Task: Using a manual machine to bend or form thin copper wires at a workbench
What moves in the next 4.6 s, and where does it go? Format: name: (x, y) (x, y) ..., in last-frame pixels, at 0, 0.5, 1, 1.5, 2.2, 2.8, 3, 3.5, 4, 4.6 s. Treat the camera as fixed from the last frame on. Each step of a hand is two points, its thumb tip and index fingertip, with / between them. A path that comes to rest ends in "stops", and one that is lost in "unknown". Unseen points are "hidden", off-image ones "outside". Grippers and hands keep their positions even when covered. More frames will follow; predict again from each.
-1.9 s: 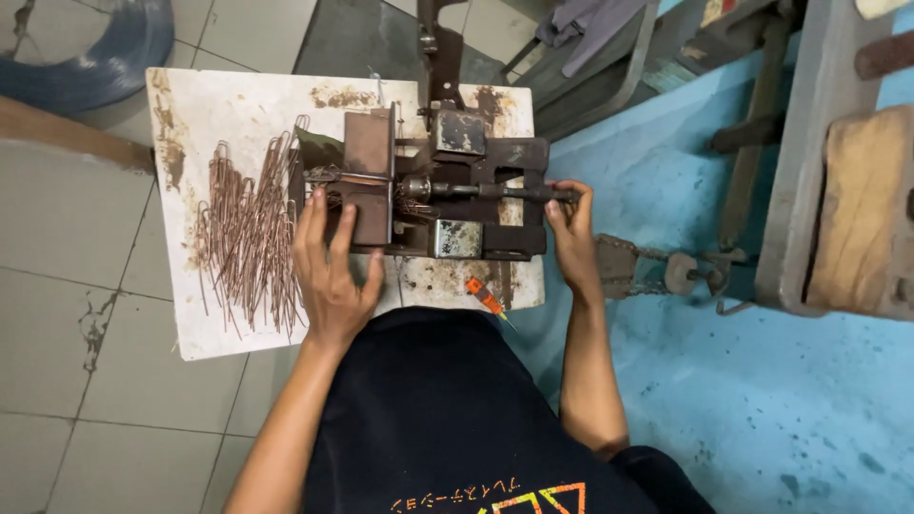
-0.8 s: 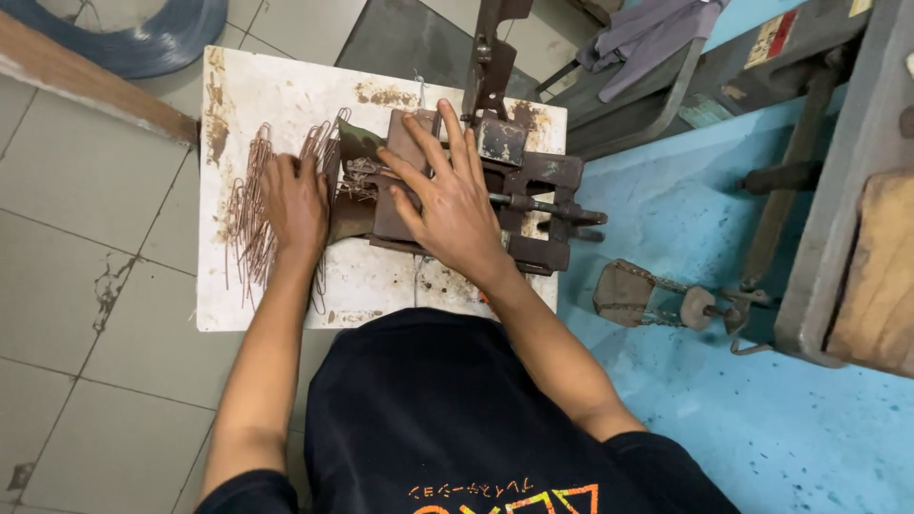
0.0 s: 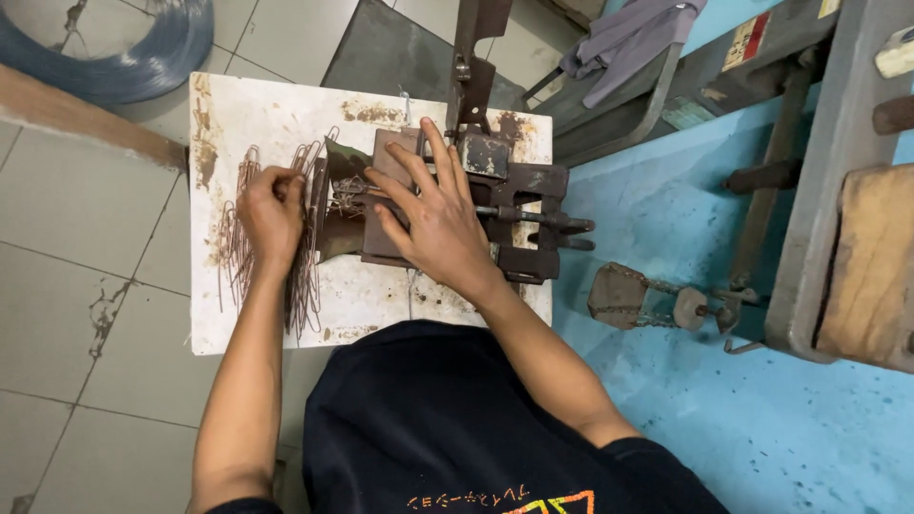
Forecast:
U-shaped copper wire: (293, 183) (276, 128) (419, 177) (436, 203) (442, 203) (420, 225) (420, 231) (416, 191) (405, 200) (398, 196)
left hand: (298, 182)/(299, 178) (278, 145)/(275, 134) (393, 177)/(374, 159) (386, 196)/(398, 194) (398, 198)/(406, 191) (368, 224)/(378, 208) (393, 231)/(401, 214) (386, 199)/(386, 181) (354, 208)/(365, 187) (358, 214)/(376, 202)
right hand: (379, 210)/(369, 179) (378, 220)/(376, 160) (470, 210)/(444, 192) (471, 217)/(464, 209) (476, 221)/(475, 208) (429, 224)/(428, 220) (426, 222)/(427, 218) (454, 211)/(442, 202) (450, 213)/(442, 208) (435, 204)/(434, 208)

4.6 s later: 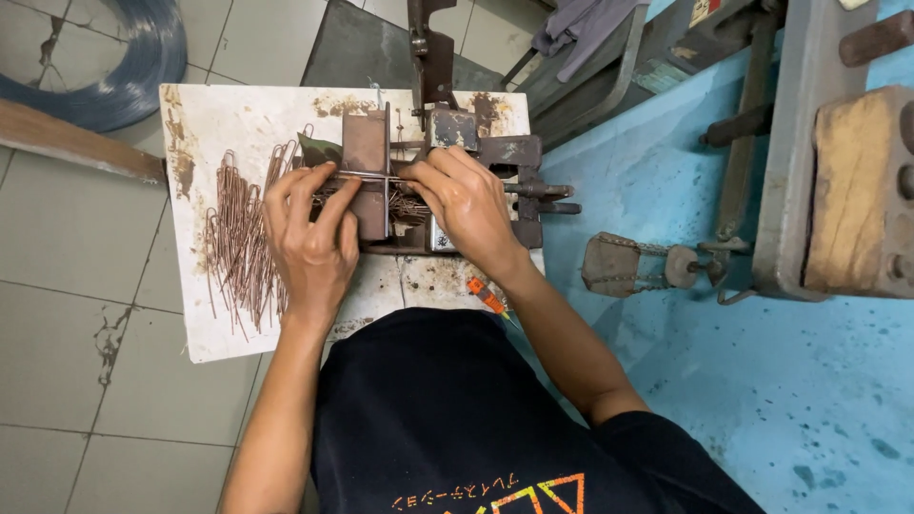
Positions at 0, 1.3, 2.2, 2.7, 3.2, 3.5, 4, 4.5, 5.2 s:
U-shaped copper wire: (371, 176) (400, 178) (385, 178) stops
left hand: (334, 198)/(351, 184) (373, 214)/(386, 176) (398, 234)/(405, 201) (407, 221)/(404, 183) (402, 209)/(404, 184) (413, 208)/(404, 183) (384, 213)/(402, 162) (365, 224)/(406, 165) (377, 219)/(405, 182)
right hand: (407, 179)/(408, 183) (529, 187)/(526, 163) (454, 186)/(452, 185) (454, 196)/(453, 193) (428, 248)/(428, 239) (412, 276)/(403, 259) (510, 236)/(514, 230) (596, 188)/(576, 170) (593, 190)/(563, 187)

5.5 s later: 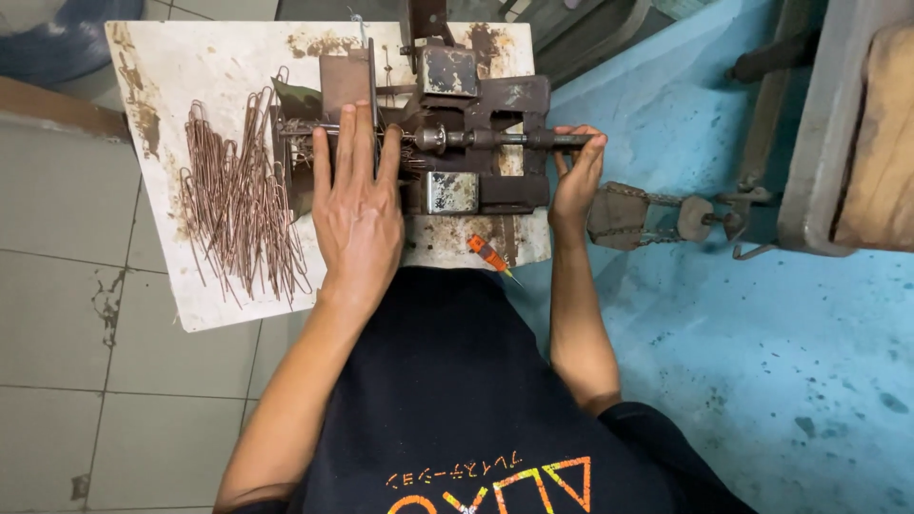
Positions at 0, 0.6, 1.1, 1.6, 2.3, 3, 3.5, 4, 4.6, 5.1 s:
metal crank handle: (574, 140) (576, 141) (575, 139) (575, 139) (576, 145) (603, 155) (610, 150) (600, 151) (599, 151) (610, 148)
hinged clamp lever with black handle: (427, 17) (427, 17) (427, 17) (427, 17) (427, 17) (427, 17) (427, 17) (427, 17) outside (537, 155)
left hand: (368, 176)/(393, 139) (362, 179)/(394, 139) (365, 184)/(392, 119) (360, 182)/(390, 117) (345, 180)/(367, 102) (347, 175)/(373, 103) (410, 169)/(392, 80) (528, 9)/outside outside (593, 169)/(555, 203)
right hand: (607, 137)/(572, 136) (607, 136)/(572, 135) (604, 142)/(573, 135) (603, 139)/(571, 136) (536, 175)/(546, 158) (621, 173)/(647, 181) (629, 177)/(635, 146) (622, 188)/(625, 156) (625, 176)/(630, 158) (638, 173)/(629, 141)

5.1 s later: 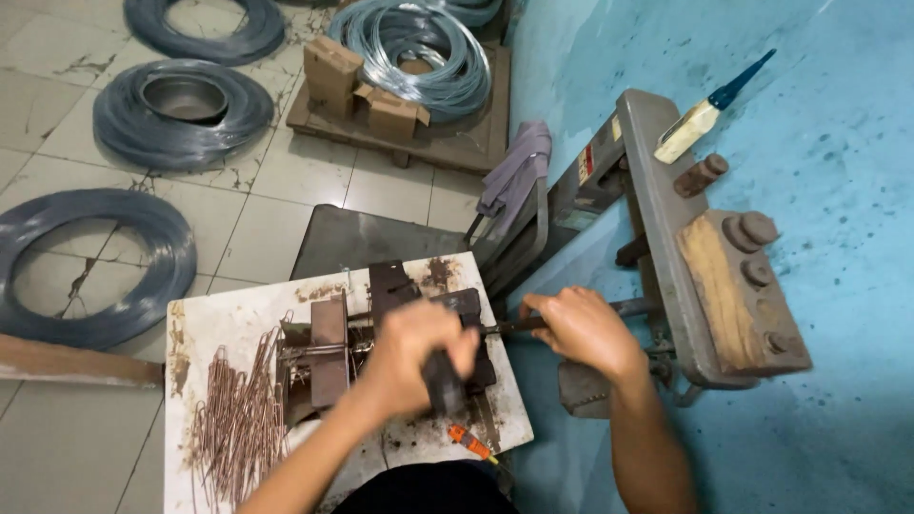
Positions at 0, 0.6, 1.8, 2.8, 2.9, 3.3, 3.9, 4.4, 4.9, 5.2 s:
metal crank handle: (523, 324) (523, 294) (500, 367) (498, 275) (493, 281) (504, 351) (539, 331) (497, 307) (518, 379) (541, 331)
hinged clamp lever with black handle: (421, 336) (415, 365) (409, 367) (409, 369) (409, 368) (411, 364) stops
left hand: (473, 339)/(455, 366) (465, 449)/(450, 450) (453, 445)/(438, 453) (458, 430)/(439, 452) (457, 432)/(439, 451) (455, 434)/(444, 444) (458, 428)/(440, 446) stops
right hand: (542, 338)/(528, 317) (535, 303)/(543, 265) (506, 410)/(516, 410) (510, 232)/(509, 233) (500, 245)/(500, 243) (504, 384)/(510, 387) (578, 332)/(586, 333) (493, 281)/(494, 284) (542, 441)/(550, 439) (582, 331)/(584, 332)

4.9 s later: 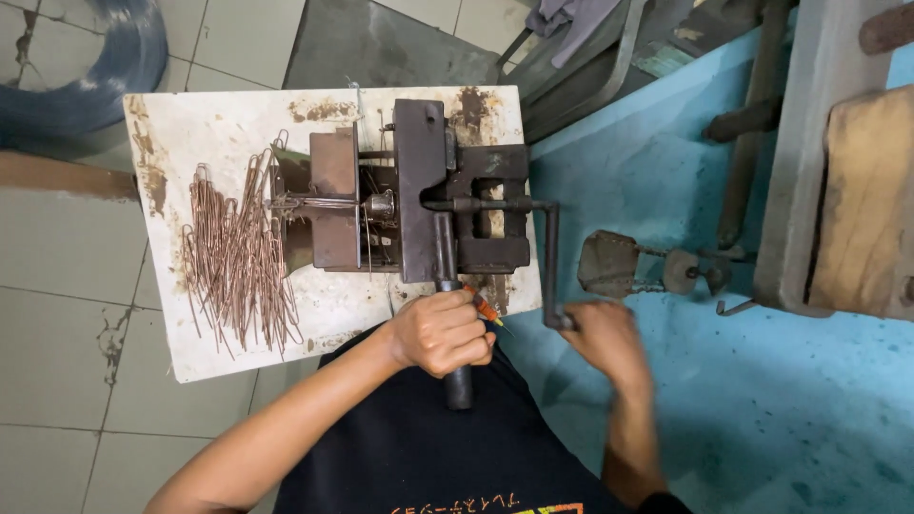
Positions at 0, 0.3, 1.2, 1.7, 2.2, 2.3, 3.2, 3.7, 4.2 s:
metal crank handle: (551, 264) (609, 230) (546, 259) (606, 190) (549, 201) (553, 208) (607, 170) (559, 143) (560, 210)
right hand: (564, 332)/(571, 330) (663, 241)/(666, 243) (549, 312)/(558, 313) (668, 165)/(691, 195) (536, 167)/(540, 173) (534, 209)/(534, 214) (672, 119)/(698, 155) (579, 95)/(583, 103) (535, 209)/(538, 217)

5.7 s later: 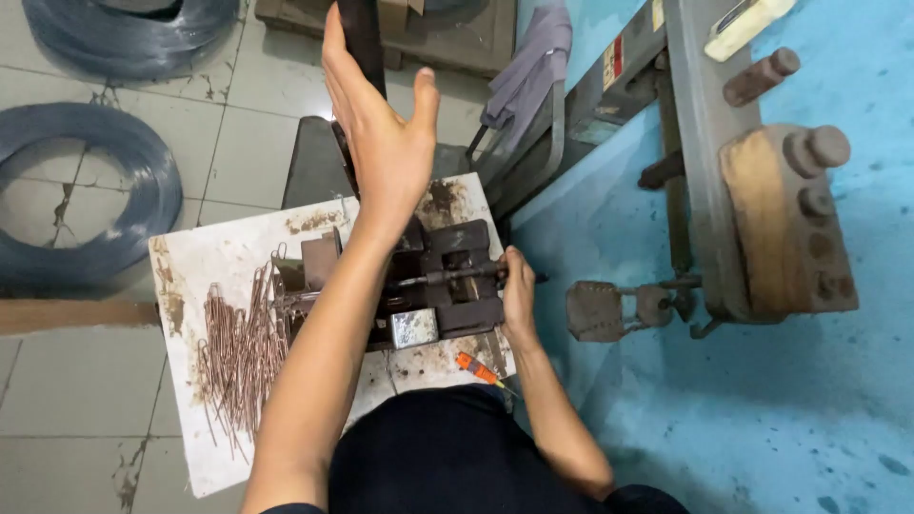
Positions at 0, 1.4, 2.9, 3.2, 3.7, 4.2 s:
hinged clamp lever with black handle: (364, 121) (351, 147) stops
U-shaped copper wire: hidden hidden hidden (273, 270) (230, 271) (213, 282)
left hand: (415, 77)/(339, 16) (424, 357)/(435, 344) (281, 264)/(275, 258) (271, 274)/(265, 264) (230, 260)/(223, 254) (229, 277)/(208, 262)
right hand: (513, 253)/(504, 267) (421, 277)/(418, 272) (367, 318)/(338, 280) (365, 315)/(337, 274) (362, 311)/(339, 272) (353, 308)/(351, 267)

